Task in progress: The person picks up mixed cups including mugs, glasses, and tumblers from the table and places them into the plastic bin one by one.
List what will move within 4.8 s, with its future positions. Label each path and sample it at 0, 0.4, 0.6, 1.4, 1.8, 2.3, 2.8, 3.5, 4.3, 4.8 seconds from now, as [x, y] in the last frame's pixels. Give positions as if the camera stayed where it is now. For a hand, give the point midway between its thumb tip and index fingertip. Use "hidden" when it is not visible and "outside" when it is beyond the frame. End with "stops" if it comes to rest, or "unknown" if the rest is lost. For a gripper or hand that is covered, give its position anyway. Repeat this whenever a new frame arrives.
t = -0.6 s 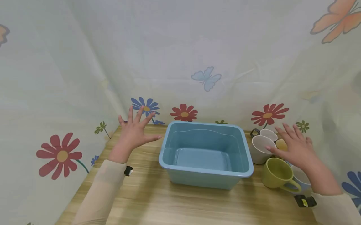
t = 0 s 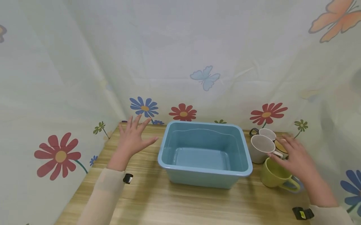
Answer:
left hand: [151, 128] [151, 130] [151, 132] [152, 138] [156, 140] [159, 140] stops
right hand: [265, 145] [266, 152] [265, 155] [262, 162] [261, 161] [263, 162] [265, 164] [266, 164] [268, 164] unknown

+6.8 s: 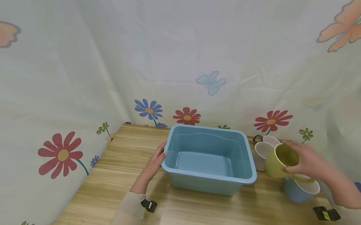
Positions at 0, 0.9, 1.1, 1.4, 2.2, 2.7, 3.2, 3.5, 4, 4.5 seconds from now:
green mug: [281, 161] [268, 140] [261, 137] [248, 133] [219, 136] [208, 140] [197, 143] [193, 145] [188, 149] [185, 151]
right hand: [276, 155] [263, 133] [255, 130] [241, 127] [212, 131] [202, 135] [191, 138] [187, 141] [183, 144] [179, 147]

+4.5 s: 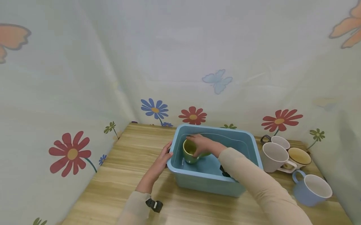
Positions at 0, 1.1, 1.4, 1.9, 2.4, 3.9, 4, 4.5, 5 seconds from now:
right hand: [185, 147] [183, 147] [184, 147] [194, 142] [216, 147] [310, 177] [312, 179] [313, 181] [309, 184]

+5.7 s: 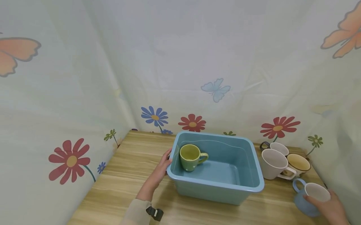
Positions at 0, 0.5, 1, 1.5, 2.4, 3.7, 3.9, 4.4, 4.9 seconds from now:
light blue mug with white interior: [311, 199] [313, 197] [316, 189] [312, 174] [273, 144] [214, 148] [210, 151] [204, 160] [197, 165]
right hand: [310, 193] [312, 191] [313, 181] [307, 165] [271, 136] [209, 142] [204, 144] [197, 154] [192, 161]

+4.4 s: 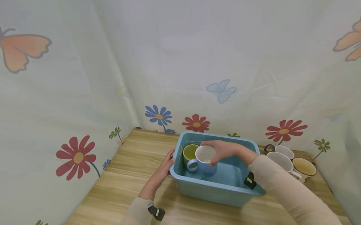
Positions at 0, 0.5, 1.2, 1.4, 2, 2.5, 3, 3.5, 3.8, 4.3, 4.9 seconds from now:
light blue mug with white interior: [206, 161] [200, 165] [194, 169] [193, 170] [192, 171] [192, 172] [194, 172] [197, 172] stops
right hand: [200, 155] [195, 161] [190, 167] [188, 167] [188, 170] [188, 171] [189, 171] [189, 169] [191, 161] [200, 147] [231, 142]

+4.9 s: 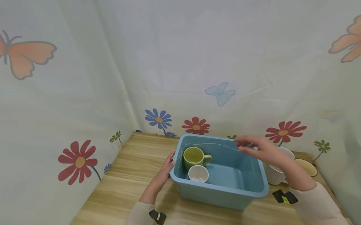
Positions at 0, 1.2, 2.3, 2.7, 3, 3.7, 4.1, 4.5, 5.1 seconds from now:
tall white mug: [276, 171] [276, 171] [276, 171] [277, 170] [276, 169] [275, 170] [274, 167] [276, 163] [282, 155]
right hand: [231, 146] [275, 158] [272, 160] [269, 158] [269, 160] [269, 162] [270, 158] [274, 155] [280, 146]

